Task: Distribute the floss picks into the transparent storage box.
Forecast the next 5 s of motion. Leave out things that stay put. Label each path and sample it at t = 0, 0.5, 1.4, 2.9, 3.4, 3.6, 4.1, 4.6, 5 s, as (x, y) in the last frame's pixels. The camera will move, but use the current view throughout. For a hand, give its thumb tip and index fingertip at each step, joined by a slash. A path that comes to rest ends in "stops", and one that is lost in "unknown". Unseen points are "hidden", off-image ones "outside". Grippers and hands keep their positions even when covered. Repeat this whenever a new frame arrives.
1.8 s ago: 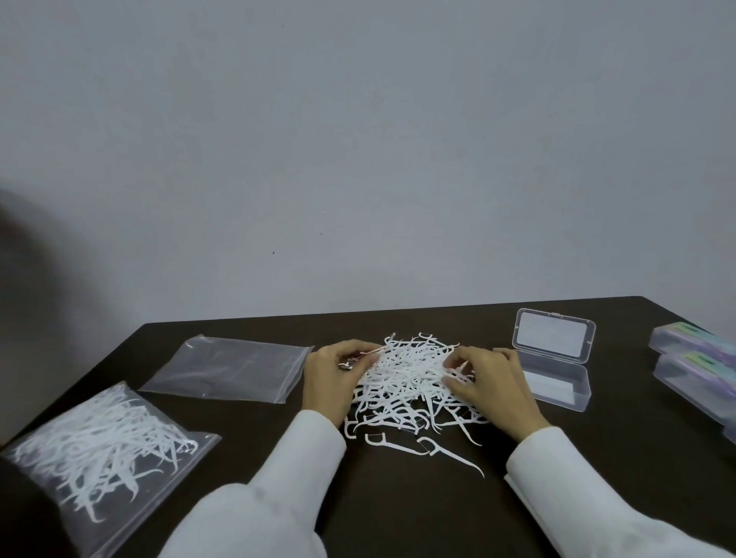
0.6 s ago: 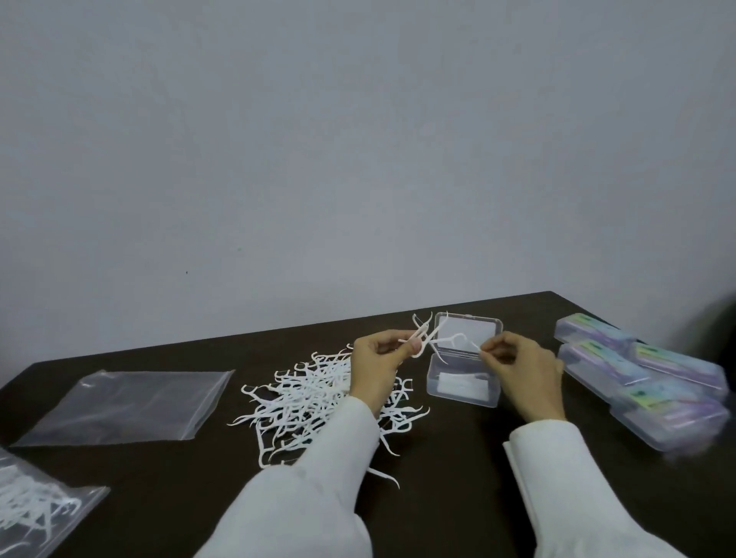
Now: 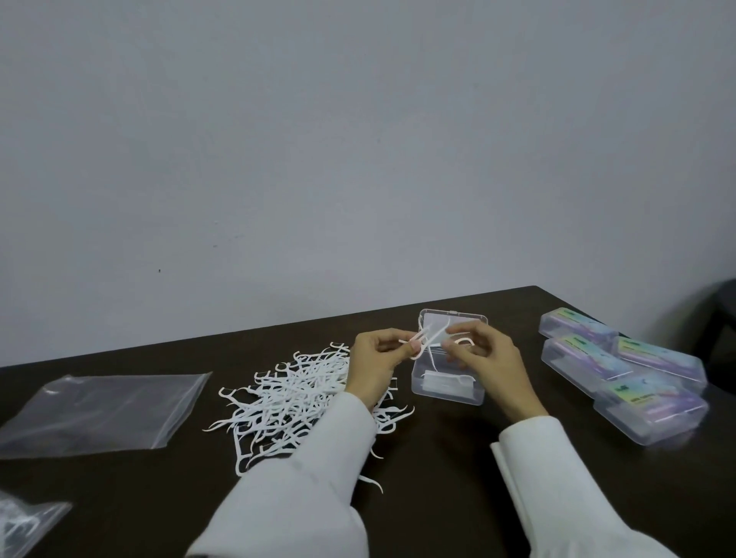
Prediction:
bunch of white floss picks: (429, 338) (435, 333) (456, 362) (444, 366) (433, 380) (428, 380) (436, 385) (444, 390) (444, 390)
left hand: (420, 341)/(423, 334) (426, 334)/(425, 327) (445, 370)/(446, 344) (424, 351)/(424, 344) (425, 359)/(431, 353) (425, 359)/(433, 353) (384, 358)/(395, 350) (295, 409)/(294, 379) (289, 386)/(294, 374)
right hand: (439, 341)/(447, 325) (450, 345)/(446, 335) (470, 355)/(450, 346) (460, 367)/(444, 355) (446, 365)/(432, 380) (444, 364)/(429, 380) (403, 364)/(394, 367) (329, 383)/(321, 348) (334, 382)/(326, 371)

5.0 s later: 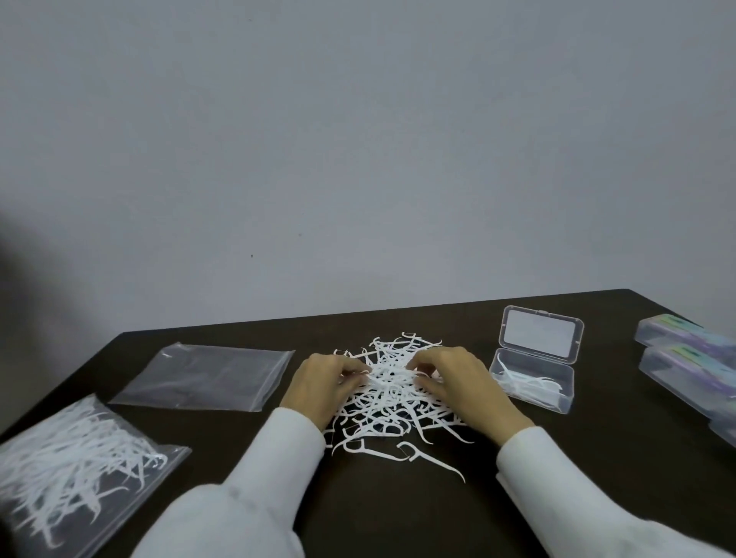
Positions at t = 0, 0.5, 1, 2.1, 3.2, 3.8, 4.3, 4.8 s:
bunch of white floss picks: (370, 373) (380, 341) (471, 322) (525, 375) (532, 376) (528, 373) (524, 375) (528, 380)
bunch of white floss picks: (408, 373) (436, 340) (546, 347) (566, 367) (551, 373) hidden hidden hidden
left hand: (368, 370)/(371, 359) (370, 347)/(375, 337) (457, 327)/(460, 323) (504, 341)/(516, 330) (519, 363)/(524, 355) (508, 366)/(512, 362) (503, 365)/(504, 351) (502, 359)/(504, 360)
right hand: (411, 370)/(402, 359) (443, 339)/(437, 326) (556, 338)/(552, 324) (551, 332)/(547, 318) (548, 347)/(542, 341) (541, 363)/(532, 353) (538, 361)/(519, 356) (546, 368)/(541, 359)

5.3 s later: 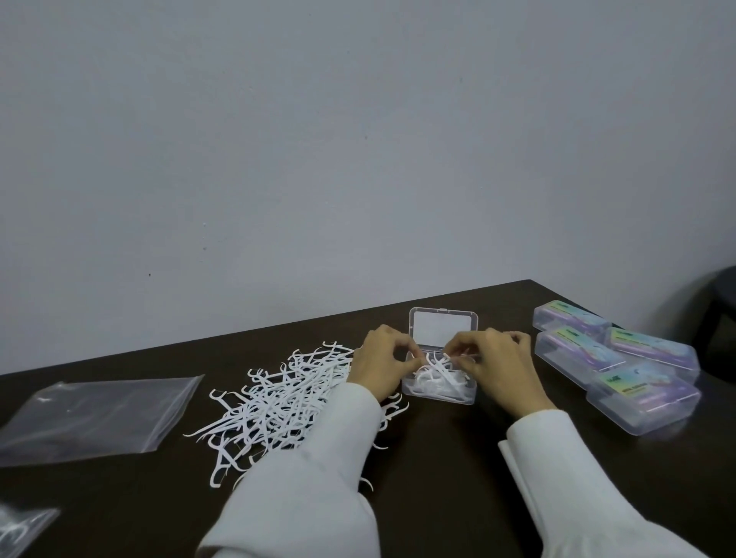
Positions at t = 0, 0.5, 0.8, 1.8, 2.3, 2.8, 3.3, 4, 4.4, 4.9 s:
bunch of white floss picks: hidden hidden hidden hidden hidden (269, 415) (278, 378) (374, 330) (405, 315) (407, 317)
bunch of white floss picks: hidden hidden hidden hidden hidden (331, 381) (364, 361) (438, 327) (438, 351) (443, 354)
left hand: (423, 358)/(423, 359) (420, 357)/(425, 356) (415, 360)/(437, 363) (280, 430)/(280, 397) (278, 425)/(267, 396) (274, 413)/(279, 403) (282, 379)/(286, 365) (379, 335)/(382, 326) (410, 315)/(411, 307) (414, 316)/(414, 308)
right hand: (448, 350)/(441, 344) (436, 367)/(429, 366) (450, 361)/(441, 365) (319, 409)/(311, 368) (322, 405)/(315, 380) (330, 384)/(323, 374) (364, 362)/(358, 354) (451, 329)/(447, 314) (448, 350)/(439, 342) (453, 349)/(447, 339)

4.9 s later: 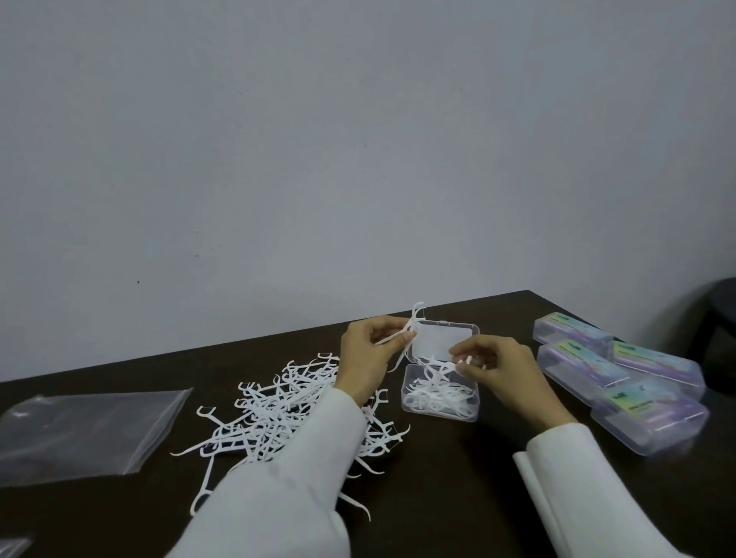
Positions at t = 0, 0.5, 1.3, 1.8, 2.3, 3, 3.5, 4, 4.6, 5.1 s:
bunch of white floss picks: (407, 329) (405, 326) (404, 328) (403, 329) (408, 333) (441, 380) (440, 392) hidden hidden hidden
bunch of white floss picks: (444, 368) (448, 350) (437, 367) (450, 354) (433, 376) (446, 390) hidden hidden hidden hidden
left hand: (415, 328)/(414, 320) (411, 325)/(411, 316) (411, 326)/(410, 317) (410, 327)/(409, 318) (416, 331)/(415, 324) (437, 367)/(441, 356) (424, 370)/(434, 364) (345, 392)/(357, 385) (293, 472)/(297, 426) (291, 450)/(286, 425)
right hand: (454, 363)/(449, 352) (460, 337)/(458, 326) (438, 372)/(434, 366) (436, 356)/(441, 345) (442, 375)/(419, 356) (459, 369)/(453, 363) (458, 374)/(451, 375) (378, 413)/(361, 392) (348, 435)/(339, 417) (339, 437)/(333, 417)

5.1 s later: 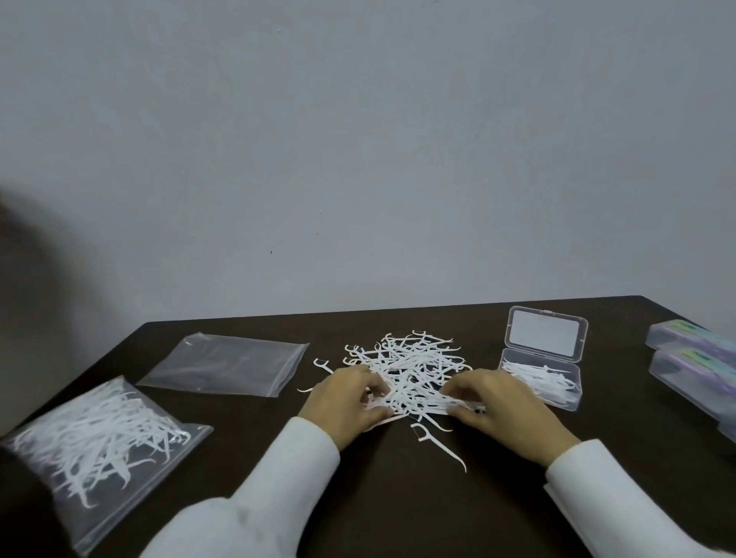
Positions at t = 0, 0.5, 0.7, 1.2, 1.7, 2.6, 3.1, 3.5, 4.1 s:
bunch of white floss picks: (379, 402) (380, 374) (382, 358) (458, 314) (515, 317) (541, 330) (532, 320) (537, 324) (550, 359)
bunch of white floss picks: (446, 402) (455, 382) (468, 365) (527, 339) (535, 358) (541, 378) hidden hidden hidden
left hand: (397, 404)/(391, 384) (377, 370)/(385, 362) (375, 356)/(380, 345) (442, 326)/(445, 315) (500, 327)/(505, 318) (521, 335)/(527, 326) (514, 326)/(517, 317) (523, 327)/(526, 318) (532, 348)/(539, 342)
right hand: (440, 399)/(434, 382) (452, 386)/(445, 379) (465, 371)/(459, 365) (535, 346)/(527, 331) (542, 367)/(531, 349) (568, 366)/(563, 355) (559, 348)/(561, 341) (577, 351)/(577, 341) (568, 361)/(566, 354)

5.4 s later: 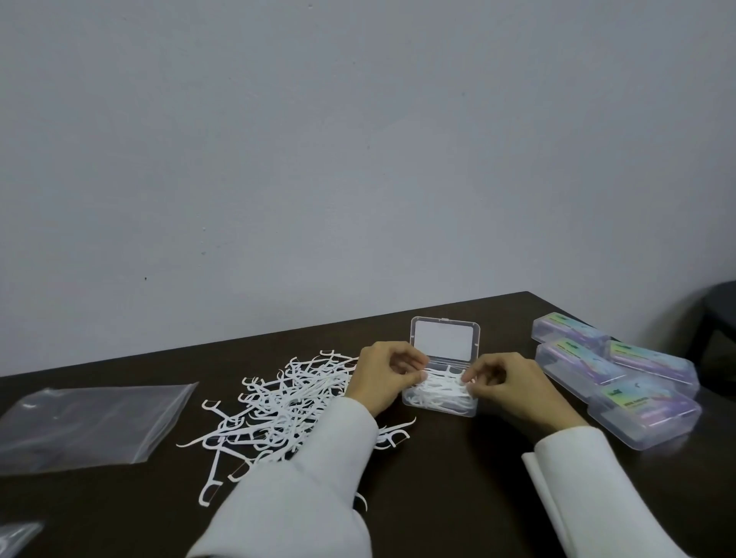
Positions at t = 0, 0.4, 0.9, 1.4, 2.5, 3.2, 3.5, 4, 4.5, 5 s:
bunch of white floss picks: hidden hidden hidden hidden (285, 401) (384, 351) (413, 347) (430, 348) (422, 322) (417, 324)
bunch of white floss picks: hidden hidden hidden hidden (367, 400) (456, 345) (448, 366) (472, 370) (477, 367) (471, 367)
left hand: (428, 374)/(428, 361) (421, 369)/(428, 360) (336, 407)/(348, 401) (274, 489)/(267, 425) (281, 400)/(284, 387) (381, 355)/(386, 351) (414, 349)/(418, 344) (429, 349)/(434, 344) (418, 327)/(421, 323) (416, 327)/(418, 325)
right hand: (463, 385)/(461, 381) (447, 380)/(445, 379) (370, 442)/(364, 409) (351, 446)/(345, 416) (370, 408)/(365, 398) (462, 351)/(461, 338) (456, 366)/(453, 353) (463, 367)/(461, 346) (479, 348)/(482, 339) (457, 354)/(456, 346)

